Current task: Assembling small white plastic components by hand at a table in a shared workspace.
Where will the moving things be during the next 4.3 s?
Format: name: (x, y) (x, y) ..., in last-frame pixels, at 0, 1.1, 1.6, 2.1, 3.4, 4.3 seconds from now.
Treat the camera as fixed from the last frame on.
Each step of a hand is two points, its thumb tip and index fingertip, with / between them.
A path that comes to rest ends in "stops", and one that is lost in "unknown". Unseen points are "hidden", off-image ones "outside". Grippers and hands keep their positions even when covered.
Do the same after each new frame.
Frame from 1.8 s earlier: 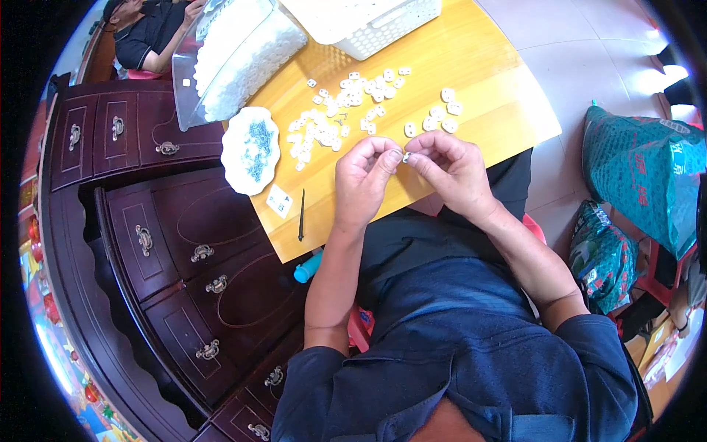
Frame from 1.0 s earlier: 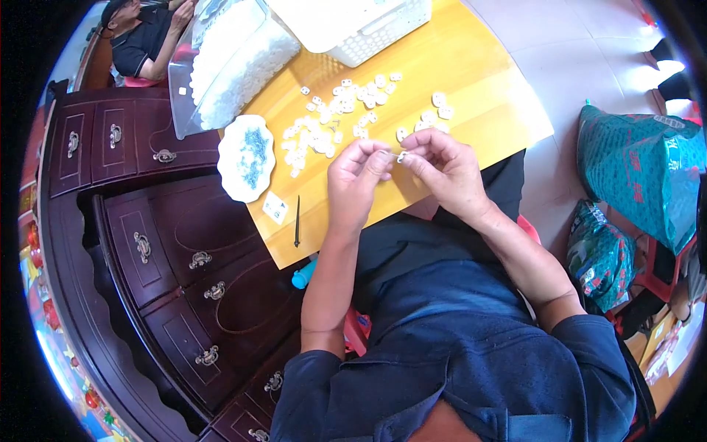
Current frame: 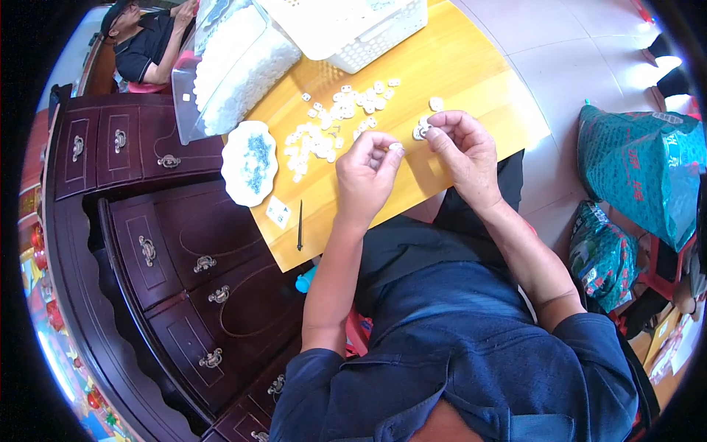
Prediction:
small white plastic insert with metal pins: (423, 131) (413, 146) (407, 154) hidden hidden hidden
left hand: (400, 150)/(396, 147) (391, 153)/(389, 138) (395, 159)/(389, 139) (396, 160)/(389, 139) (414, 168)/(408, 139) (405, 159)/(406, 143)
right hand: (429, 131)/(429, 123) (418, 145)/(416, 137) (412, 153)/(408, 147) unknown

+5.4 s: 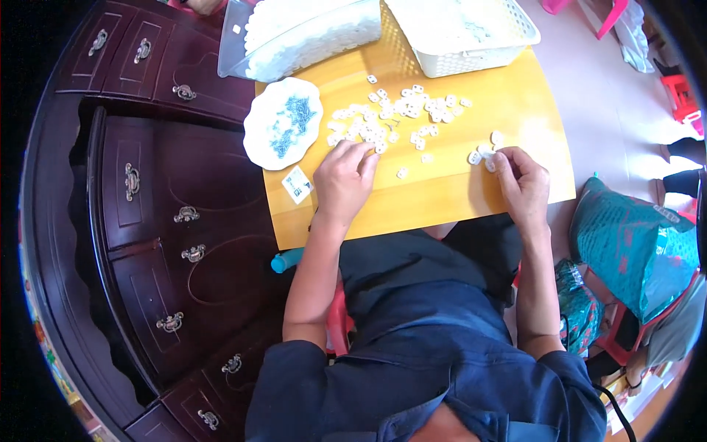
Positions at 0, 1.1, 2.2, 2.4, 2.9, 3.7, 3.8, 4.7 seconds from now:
left hand: (372, 156)/(371, 148) (368, 148)/(366, 141) (366, 147)/(360, 149) (359, 143)/(354, 143) (353, 147)/(352, 146) (352, 137)/(351, 136) (352, 139)/(351, 138) (357, 157)/(355, 150)
right hand: (498, 157)/(498, 158) (399, 158)/(401, 155) (385, 230)/(388, 217) (383, 233)/(387, 221) (379, 233)/(383, 222) (379, 221)/(384, 209) (380, 220)/(384, 209) (426, 153)/(432, 149)

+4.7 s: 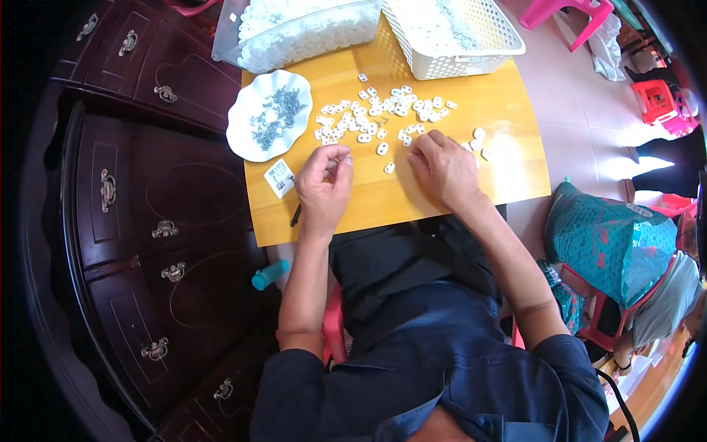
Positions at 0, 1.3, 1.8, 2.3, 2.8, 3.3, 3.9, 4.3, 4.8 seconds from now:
round white plastic cap: (382, 148) (382, 148) (382, 148) (382, 148) (382, 148) (375, 144) (402, 162) (422, 176) (428, 180)
left hand: (347, 159)/(345, 151) (426, 181)/(426, 163) (428, 183)/(430, 166) (428, 183)/(430, 170) (431, 184)/(435, 171) (373, 149)/(370, 141) (377, 150)/(375, 144) (419, 173)/(424, 165) (422, 175)/(428, 170)
right hand: (414, 156)/(421, 152) (443, 184)/(440, 180) (440, 186)/(436, 181) (440, 186)/(435, 182) (438, 185)/(434, 183) (447, 179)/(441, 175) (453, 176)/(445, 176) (451, 178)/(443, 177) (448, 182)/(443, 178)

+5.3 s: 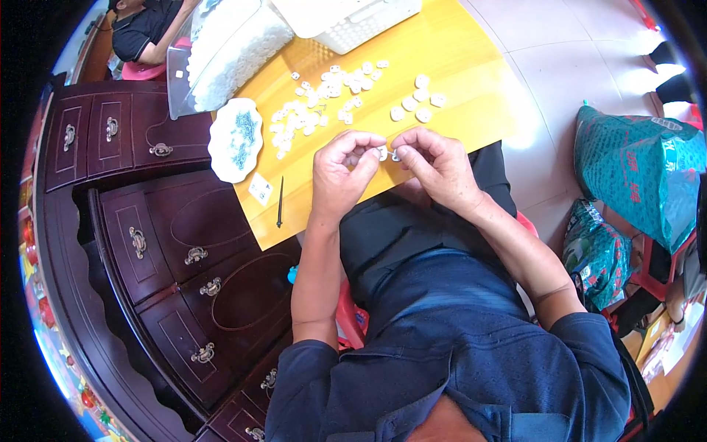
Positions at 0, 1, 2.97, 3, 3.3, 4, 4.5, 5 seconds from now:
round white plastic cap: (382, 152) (390, 154) (400, 141) (401, 141) (402, 144) stops
left hand: (374, 150)/(380, 143) (385, 153)/(386, 146) (408, 153)/(403, 127) (408, 152)/(403, 127) (404, 149)/(405, 125) (411, 152)/(406, 131) stops
right hand: (401, 151)/(397, 147) (400, 153)/(397, 148) (410, 142)/(409, 132) (410, 141)/(409, 132) (412, 138)/(410, 132) (414, 137)/(413, 132) stops

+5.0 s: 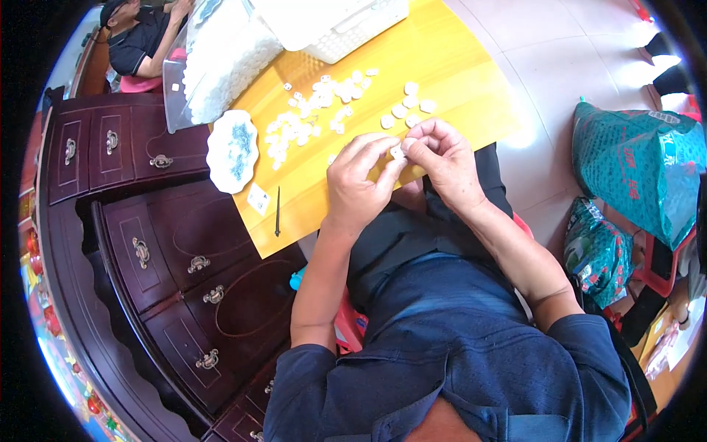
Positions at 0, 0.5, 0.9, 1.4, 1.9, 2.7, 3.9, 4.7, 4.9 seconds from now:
round white plastic cap: (397, 152) (401, 132) (400, 123) stops
small white plastic insert: (331, 159) (331, 159) (344, 162) (362, 166) (382, 170) hidden hidden (390, 155) (389, 159)
left hand: (399, 156)/(395, 142) (401, 145)/(397, 131) (332, 153)/(327, 141) (339, 160)/(335, 157) (381, 160)/(381, 156) (323, 137)/(317, 122) (321, 125)/(318, 126) (367, 160)/(366, 150) (374, 160)/(365, 143)
right hand: (406, 145)/(407, 142) (438, 115)/(439, 103) (421, 130)/(418, 124) (399, 155)/(396, 152) (392, 170)/(390, 161) (402, 150)/(398, 145) (403, 150)/(399, 147) (395, 153)/(390, 147) (396, 158)/(392, 149)

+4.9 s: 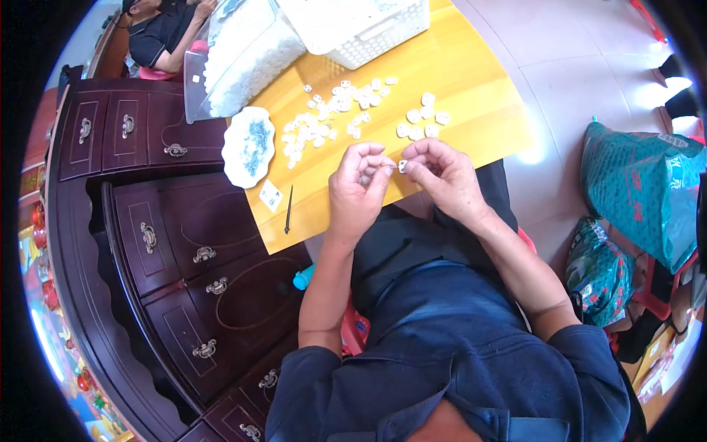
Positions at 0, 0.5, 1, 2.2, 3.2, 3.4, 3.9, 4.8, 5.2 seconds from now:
small white plastic insert: (402, 167) (402, 167) (403, 166) (403, 169) (404, 167) (404, 168) (410, 161) (412, 157) (413, 151)
round white plastic cap: hidden hidden hidden hidden hidden hidden hidden (324, 145) (382, 163)
left hand: (387, 166)/(380, 150) (389, 166)/(381, 148) (390, 166)/(381, 147) (392, 166)/(391, 148) (393, 165)/(386, 149) (394, 165)/(390, 148) (378, 167)/(373, 138) (325, 150)/(321, 145) (380, 165)/(377, 161)
right hand: (408, 166)/(405, 157) (406, 165)/(406, 156) (407, 165)/(407, 157) (409, 167)/(412, 163) (408, 166)/(412, 158) (408, 166)/(413, 158) (411, 162)/(412, 151) (414, 156)/(410, 150) (417, 150)/(411, 145)

